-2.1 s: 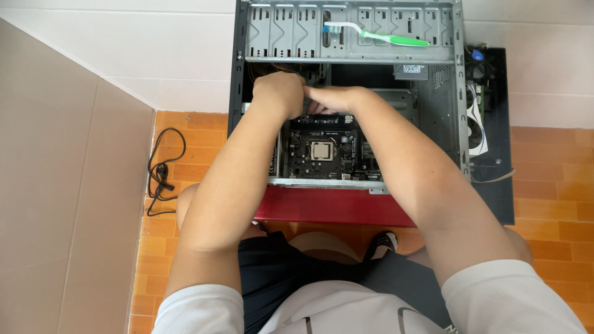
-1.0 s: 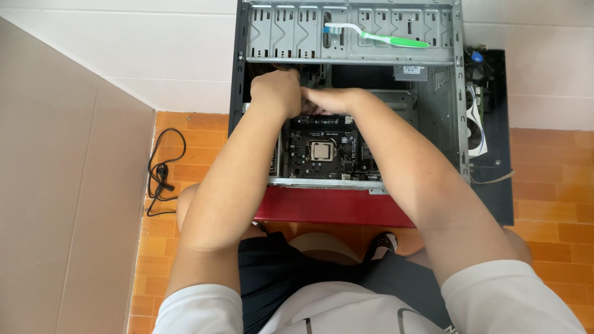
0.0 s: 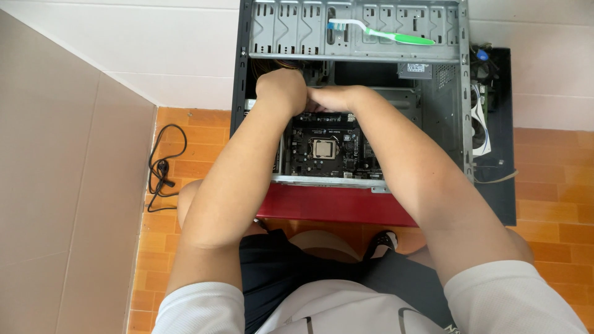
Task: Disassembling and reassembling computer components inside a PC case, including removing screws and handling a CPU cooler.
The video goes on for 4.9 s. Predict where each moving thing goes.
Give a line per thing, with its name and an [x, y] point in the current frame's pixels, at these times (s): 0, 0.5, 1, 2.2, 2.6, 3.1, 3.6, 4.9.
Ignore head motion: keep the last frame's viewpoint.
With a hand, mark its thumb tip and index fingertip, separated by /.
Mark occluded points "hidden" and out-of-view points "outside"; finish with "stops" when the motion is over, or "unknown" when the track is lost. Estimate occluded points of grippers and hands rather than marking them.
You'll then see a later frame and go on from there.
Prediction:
left hand: [291, 92]/[291, 96] [292, 91]/[293, 96] [291, 93]/[291, 98] [291, 93]/[289, 99] [292, 93]/[291, 98] [290, 92]/[291, 95] [292, 92]/[290, 98] [285, 105]/[290, 109]
right hand: [288, 91]/[299, 110] [291, 85]/[301, 109] [289, 85]/[301, 107] [290, 85]/[299, 108] [288, 86]/[300, 106] [291, 89]/[303, 106] [289, 92]/[300, 108] [427, 17]/outside

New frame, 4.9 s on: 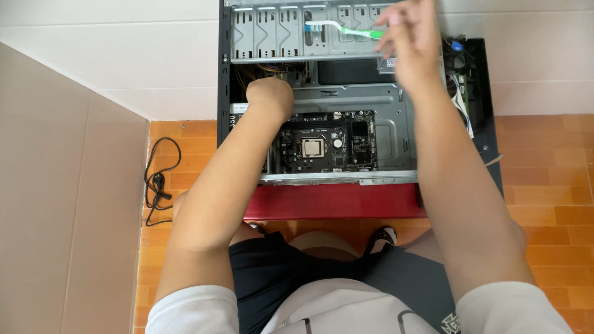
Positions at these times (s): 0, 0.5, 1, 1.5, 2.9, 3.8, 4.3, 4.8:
left hand: [271, 108]/[277, 112] [278, 102]/[278, 109] [273, 98]/[275, 105] [274, 100]/[277, 97] [272, 104]/[275, 108] [278, 103]/[276, 104] [267, 102]/[274, 107] [283, 101]/[285, 101]
right hand: [394, 13]/outside [420, 14]/[434, 7] [417, 17]/outside [405, 20]/outside [388, 30]/[390, 28] [387, 30]/[391, 28] stops

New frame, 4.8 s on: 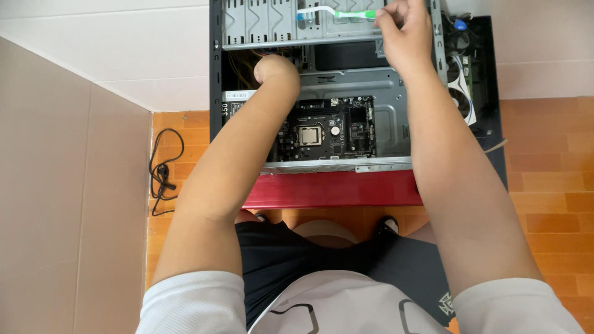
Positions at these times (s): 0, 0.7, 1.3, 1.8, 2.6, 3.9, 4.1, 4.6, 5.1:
black-handled screwdriver: hidden [289, 61] [288, 61] [292, 62] [289, 62] [341, 89] [342, 95] stops
left hand: [280, 87]/[282, 88] [275, 86]/[278, 92] [276, 91]/[278, 95] [282, 90]/[284, 85] [282, 91]/[282, 88] [350, 98]/[337, 90] [351, 104]/[338, 95] [353, 107]/[338, 100] [349, 108]/[333, 102]
right hand: [382, 12]/[385, 7] [382, 13]/outside [382, 15]/outside [381, 17]/[379, 3] [382, 18]/[378, 3] [379, 15]/[374, 20] [382, 14]/[377, 8] [412, 88]/[381, 113] outside

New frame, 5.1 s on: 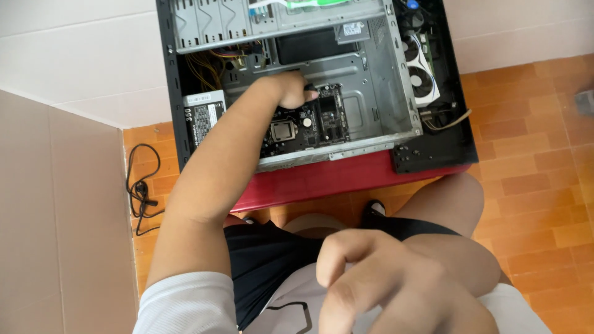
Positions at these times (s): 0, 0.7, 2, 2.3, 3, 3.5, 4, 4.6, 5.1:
black-handled screwdriver: [309, 88] [304, 88] [299, 87] [299, 87] [299, 83] [303, 75] [308, 61] [303, 32] [299, 38]
small silver screw: hidden hidden hidden [433, 144] [456, 88] [366, 10] [352, 15] [344, 21] [340, 30]
left hand: [314, 98]/[299, 94] [311, 95]/[298, 94] [307, 95]/[293, 91] [307, 95]/[293, 89] [310, 92]/[295, 87] [316, 83]/[304, 84] [311, 72]/[307, 62] [304, 42]/[299, 29] [305, 45]/[301, 31]
right hand: outside [453, 130]/[442, 135] [438, 150]/[437, 148] [435, 145]/[435, 144] [459, 91]/[455, 87] [366, 7]/[360, 14] [353, 2]/[346, 28] [346, 10]/[348, 35] [340, 17]/[343, 42]

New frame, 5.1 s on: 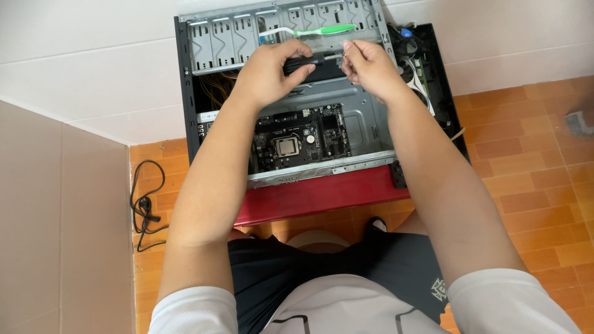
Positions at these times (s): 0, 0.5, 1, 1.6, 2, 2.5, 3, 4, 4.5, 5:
black-handled screwdriver: [306, 61] [305, 63] [303, 71] [313, 77] [322, 107] [327, 134] [328, 142] [330, 146] stops
small silver screw: [343, 55] [338, 61] [333, 79] [330, 111] hidden hidden hidden hidden hidden hidden
left hand: [312, 68]/[309, 56] [311, 70]/[309, 57] [303, 77]/[297, 58] [321, 87]/[318, 61] [326, 112]/[333, 87] [332, 148]/[335, 130] [330, 157]/[335, 139] [328, 160]/[339, 145] [332, 164]/[335, 155] [332, 162]/[334, 154]
right hand: [344, 44]/[346, 65] [338, 53]/[340, 71] [332, 75]/[332, 90] [329, 104]/[328, 117] [324, 144]/[332, 150] [342, 161]/[338, 161] [346, 159]/[340, 157] [341, 128]/[315, 120] [333, 148]/[311, 122] [333, 150]/[313, 124]

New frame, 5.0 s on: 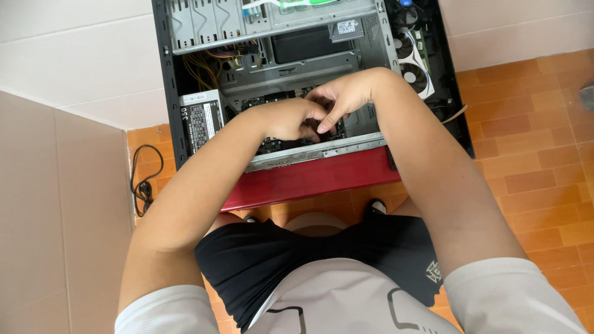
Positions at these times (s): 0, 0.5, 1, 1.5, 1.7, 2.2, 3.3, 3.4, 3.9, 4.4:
right hand: [322, 132]/[303, 105] [319, 131]/[306, 108] [317, 134]/[314, 115] [317, 134]/[315, 119] [316, 135]/[315, 122] [316, 136]/[313, 118] [314, 138]/[317, 123] stops

